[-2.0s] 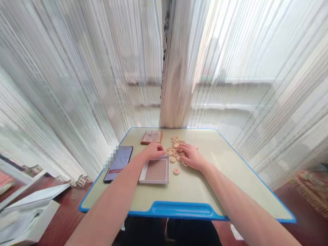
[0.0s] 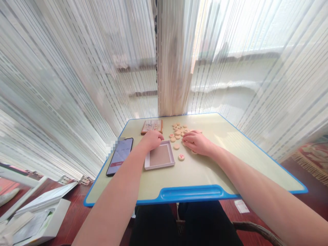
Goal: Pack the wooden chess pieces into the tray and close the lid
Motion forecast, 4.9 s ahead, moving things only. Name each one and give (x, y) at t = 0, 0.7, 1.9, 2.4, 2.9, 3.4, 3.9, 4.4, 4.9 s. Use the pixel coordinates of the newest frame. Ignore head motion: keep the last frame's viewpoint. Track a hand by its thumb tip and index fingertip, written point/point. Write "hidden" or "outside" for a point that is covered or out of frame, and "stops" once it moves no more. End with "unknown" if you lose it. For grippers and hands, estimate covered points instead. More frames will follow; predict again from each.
shallow white square tray: (159, 155) (159, 155) (168, 155) (171, 163) stops
left hand: (158, 139)/(163, 141) (156, 145)/(156, 143) (162, 144)/(163, 146) (160, 146)/(164, 146) (163, 145)/(164, 147) stops
right hand: (184, 141)/(181, 142) (182, 144)/(181, 142) (187, 138)/(183, 140) (187, 137)/(186, 138) (193, 137)/(186, 137) (196, 136)/(193, 136) (195, 135)/(190, 135) (196, 133)/(192, 133) (199, 134)/(194, 134)

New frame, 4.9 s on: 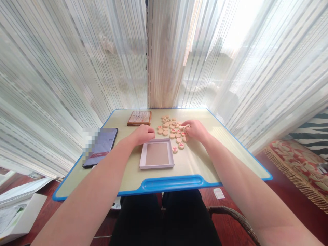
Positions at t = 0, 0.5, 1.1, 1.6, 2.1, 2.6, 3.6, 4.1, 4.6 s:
shallow white square tray: (157, 154) (158, 155) (161, 156) (160, 157) (159, 159) (161, 160) stops
round wooden chess piece with red character: hidden hidden hidden (164, 150) (159, 154) (157, 152) (154, 151) stops
left hand: (152, 136)/(152, 139) (151, 138)/(152, 141) (153, 141)/(156, 143) (154, 143)/(158, 144) (157, 144)/(158, 145) (158, 146)/(157, 146) (153, 147)/(159, 146) stops
right hand: (187, 128)/(182, 128) (183, 134)/(183, 132) (169, 134)/(168, 133) (167, 151)/(165, 151) (161, 154)/(162, 154) (157, 152)/(157, 150) (156, 151)/(160, 152) (156, 150)/(157, 152) (155, 150)/(155, 152)

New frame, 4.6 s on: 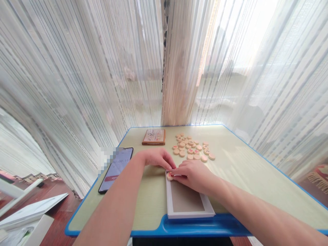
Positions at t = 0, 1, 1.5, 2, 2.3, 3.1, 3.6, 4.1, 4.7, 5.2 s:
round wooden chess piece with red character: hidden hidden hidden hidden hidden hidden (178, 178) (178, 187) (171, 176) (171, 176)
right hand: (173, 176)/(171, 178) (199, 152)/(195, 154) (189, 152)/(191, 155) (188, 155)/(188, 154) (179, 166)/(181, 162) (177, 181)/(174, 179) (180, 179)/(181, 182) (179, 183)/(183, 184) (172, 179)/(175, 176) (171, 181)/(173, 174)

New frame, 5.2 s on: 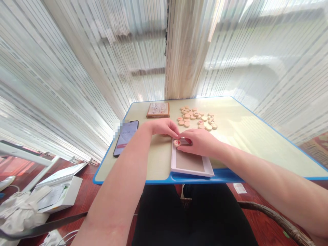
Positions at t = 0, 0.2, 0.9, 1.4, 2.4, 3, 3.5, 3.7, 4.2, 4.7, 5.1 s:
left hand: (178, 139)/(179, 138) (178, 138)/(179, 139) (177, 136)/(180, 137) (178, 136)/(181, 138) (180, 126)/(181, 122) (178, 125)/(180, 123) (182, 128)/(182, 125) (179, 123)/(178, 121) (176, 120)/(177, 121) (177, 122)/(177, 123) (177, 132)/(178, 135)
right hand: (178, 146)/(179, 141) (179, 145)/(179, 140) (177, 143)/(178, 140) (195, 123)/(194, 125) (202, 121)/(201, 124) (194, 126)/(195, 133) (196, 132)/(189, 133) (197, 133)/(188, 136) (199, 131)/(191, 129) (200, 132)/(192, 131) (196, 129)/(194, 130)

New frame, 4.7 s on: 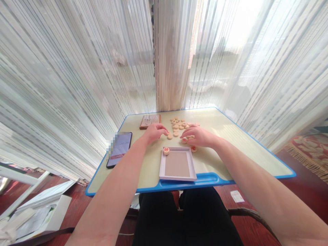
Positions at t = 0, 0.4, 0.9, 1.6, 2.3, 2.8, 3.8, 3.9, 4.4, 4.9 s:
round wooden chess piece with red character: hidden (183, 137) (175, 163) (175, 162) (173, 165) (171, 165) (167, 158) stops
left hand: (166, 132)/(167, 133) (167, 142)/(168, 144) (165, 146)/(168, 148) (165, 145)/(167, 147) (165, 145)/(167, 146) stops
right hand: (187, 141)/(181, 140) (183, 138)/(182, 139) (177, 165)/(175, 161) (176, 163)/(177, 160) (176, 164)/(174, 165) (172, 166)/(174, 164) (167, 159)/(170, 159) (167, 158)/(171, 159) (166, 158)/(172, 159) (167, 154)/(169, 154)

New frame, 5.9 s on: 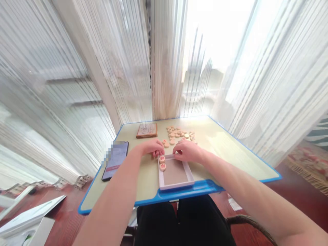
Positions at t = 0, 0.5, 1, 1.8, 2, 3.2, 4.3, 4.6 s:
left hand: (161, 153)/(164, 155) (164, 143)/(165, 143) (167, 148)/(166, 145) (165, 144)/(161, 148) (165, 144)/(161, 148) (167, 144)/(168, 144) (160, 142)/(165, 141) (155, 150)/(156, 152)
right hand: (178, 154)/(175, 156) (187, 137)/(186, 138) (188, 146)/(190, 147) (185, 146)/(186, 151) (185, 143)/(187, 148) (183, 141)/(179, 139) (185, 138)/(184, 139) (186, 139)/(186, 139)

